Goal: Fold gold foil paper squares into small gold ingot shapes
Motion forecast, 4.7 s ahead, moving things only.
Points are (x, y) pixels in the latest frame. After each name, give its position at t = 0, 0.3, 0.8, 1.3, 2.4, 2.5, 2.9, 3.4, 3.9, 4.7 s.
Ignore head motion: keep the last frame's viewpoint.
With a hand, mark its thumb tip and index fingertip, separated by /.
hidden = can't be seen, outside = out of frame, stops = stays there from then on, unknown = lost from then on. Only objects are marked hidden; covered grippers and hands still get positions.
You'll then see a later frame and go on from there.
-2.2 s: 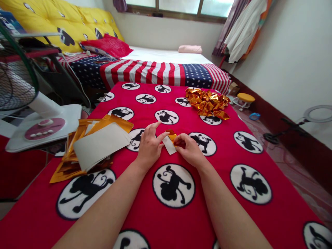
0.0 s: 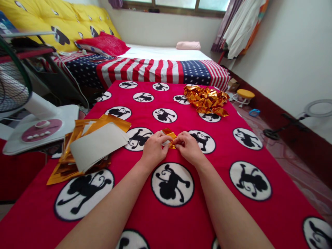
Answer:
gold foil paper ingot: (170, 138) (171, 138) (170, 138) (167, 141) (168, 142) (169, 142) (169, 142) (169, 142) (168, 143) (170, 150)
left hand: (169, 144)/(172, 141) (169, 144)/(173, 142) (168, 144)/(172, 142) (151, 134)/(153, 131) (161, 140)/(164, 139) (161, 140)/(164, 140) (160, 141)/(166, 143) (161, 145)/(168, 144) (162, 147)/(165, 149) (162, 150)/(165, 149)
right hand: (178, 145)/(173, 145) (177, 144)/(173, 146) (175, 146)/(171, 145) (180, 146)/(171, 147) (182, 142)/(174, 145) (181, 142)/(174, 145) (179, 144)/(174, 145) (177, 145)/(173, 145) (176, 147)/(174, 149) (178, 151)/(176, 152)

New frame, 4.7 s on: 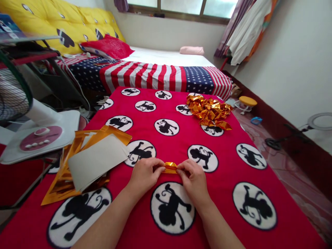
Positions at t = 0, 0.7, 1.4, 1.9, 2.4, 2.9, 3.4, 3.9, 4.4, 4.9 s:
gold foil paper ingot: (171, 167) (170, 169) (169, 168) (171, 168) (171, 153) (169, 150) (172, 147) (171, 145) (174, 147) (171, 145)
left hand: (163, 167)/(165, 166) (164, 166)/(164, 169) (164, 168)/(161, 167) (166, 167)/(163, 169) (168, 150)/(169, 157) (169, 148)/(169, 152) (167, 147)/(164, 155) (165, 144)/(163, 156) (168, 149)/(168, 146) (166, 146)/(165, 143)
right hand: (179, 169)/(177, 171) (179, 166)/(179, 171) (178, 166)/(178, 169) (177, 166)/(177, 167) (175, 150)/(172, 155) (173, 147)/(171, 151) (180, 145)/(179, 151) (179, 145)/(178, 147) (181, 144)/(180, 147) (178, 147)/(178, 146)

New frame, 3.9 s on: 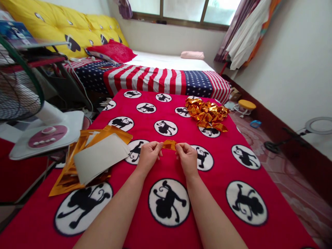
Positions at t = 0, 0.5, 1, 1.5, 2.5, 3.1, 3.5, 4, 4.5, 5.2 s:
left hand: (163, 143)/(161, 154) (166, 148)/(167, 146) (164, 145)/(164, 143) (164, 145)/(164, 142) (160, 149)/(165, 144) (162, 148)/(163, 148) (163, 148)/(162, 152) stops

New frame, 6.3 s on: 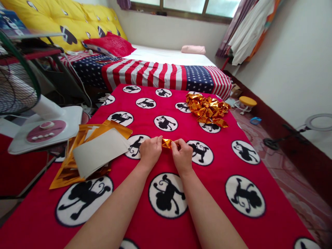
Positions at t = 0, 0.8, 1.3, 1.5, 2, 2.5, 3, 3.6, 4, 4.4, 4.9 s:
left hand: (161, 137)/(159, 144) (163, 137)/(159, 144) (164, 137)/(160, 145) (164, 137)/(159, 145) (162, 137)/(158, 145) (161, 141)/(160, 146) (163, 141)/(161, 147) (164, 142)/(162, 148) (164, 142)/(162, 149) (163, 142)/(162, 148) (164, 140)/(163, 138)
right hand: (174, 142)/(172, 146) (176, 140)/(174, 147) (174, 141)/(173, 144) (174, 140)/(175, 143) (173, 143)/(175, 151) (176, 144)/(176, 152) (175, 144)/(177, 153) (176, 144)/(178, 153) (176, 144)/(179, 153) (176, 142)/(177, 153) (180, 139)/(179, 140)

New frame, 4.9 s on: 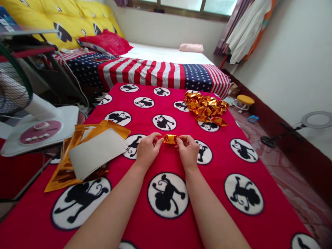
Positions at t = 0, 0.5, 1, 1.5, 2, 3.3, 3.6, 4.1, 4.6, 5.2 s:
gold foil paper ingot: (170, 140) (171, 139) (208, 126) (209, 120) stops
white-backed gold foil sheet: (97, 152) (97, 152) (97, 152) (97, 152) (97, 152) (97, 152) (106, 149) (106, 148) (117, 123) (170, 145)
white-backed gold foil sheet: hidden hidden hidden hidden hidden hidden hidden hidden (114, 118) (161, 141)
left hand: (163, 139)/(162, 137) (162, 140)/(163, 140) (162, 139)/(162, 140) (162, 139)/(162, 140) (153, 133)/(153, 132) (129, 150)/(120, 133) (121, 147)/(115, 137) (119, 141)/(114, 140) (107, 113)/(105, 108) (151, 129)/(158, 132)
right hand: (179, 138)/(178, 139) (180, 139)/(178, 138) (217, 128)/(215, 126) (218, 124)/(221, 120) (180, 139)/(182, 133) (181, 138)/(180, 133) (181, 139)/(179, 134) (181, 139)/(179, 134) (180, 139)/(178, 135) (172, 140)/(172, 142)

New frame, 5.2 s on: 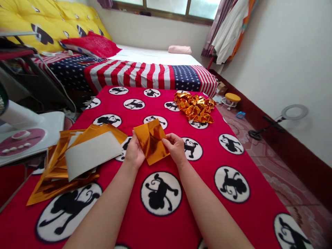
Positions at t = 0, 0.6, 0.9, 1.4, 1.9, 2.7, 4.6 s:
white-backed gold foil sheet: (153, 142) (154, 137) (157, 139) (166, 129) (164, 130) (157, 140) (160, 143)
white-backed gold foil sheet: (150, 140) (152, 136) (156, 138) (107, 124) (90, 137) (92, 140) (92, 140)
left hand: (140, 130)/(148, 132) (153, 137)/(151, 138) (155, 139)/(152, 139) (102, 131)/(110, 131) (93, 136)/(91, 132) (148, 139)/(151, 129) (37, 168)/(38, 170)
right hand: (162, 139)/(163, 141) (165, 137)/(167, 143) (164, 137)/(165, 141) (175, 133)/(175, 141) (173, 133)/(173, 139) (165, 140)/(164, 131) (236, 145)/(243, 154)

